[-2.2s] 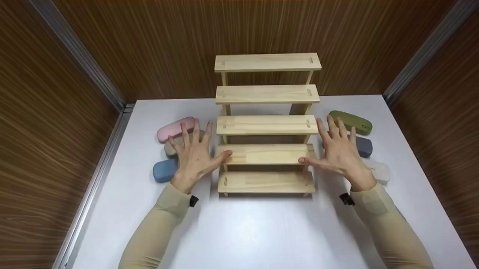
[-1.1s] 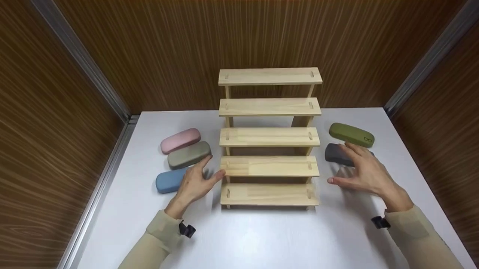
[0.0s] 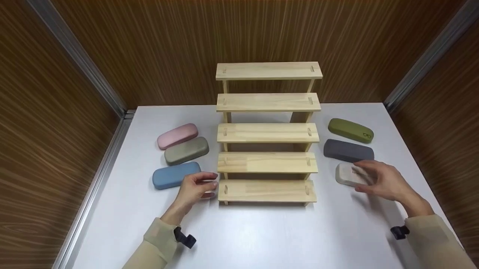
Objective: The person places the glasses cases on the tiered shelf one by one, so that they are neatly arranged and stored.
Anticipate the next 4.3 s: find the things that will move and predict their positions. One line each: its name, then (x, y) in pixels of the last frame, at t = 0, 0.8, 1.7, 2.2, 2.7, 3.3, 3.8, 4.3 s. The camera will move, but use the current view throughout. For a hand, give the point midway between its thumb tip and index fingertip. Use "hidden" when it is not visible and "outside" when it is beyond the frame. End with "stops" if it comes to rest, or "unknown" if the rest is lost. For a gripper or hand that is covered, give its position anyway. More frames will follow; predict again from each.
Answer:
white glasses case: (358, 176) (359, 175) (358, 176) (358, 173) (357, 164) (357, 152) (342, 143) (321, 128)
left hand: (221, 179) (227, 186) stops
right hand: (358, 175) (360, 176) (359, 177) (360, 173) (359, 166) (361, 154) (345, 145) (325, 129)

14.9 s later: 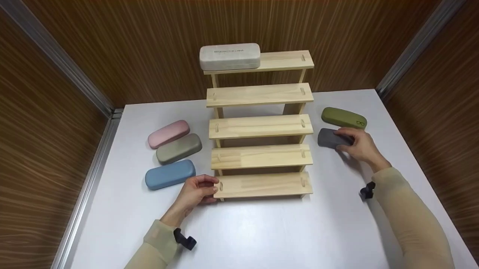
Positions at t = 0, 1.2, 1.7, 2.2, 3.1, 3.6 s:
dark gray glasses case: (342, 140) (347, 134) (352, 128) (354, 119) (347, 91) (338, 76)
right hand: (341, 139) (348, 132) (352, 127) (355, 119) (351, 92) (341, 78)

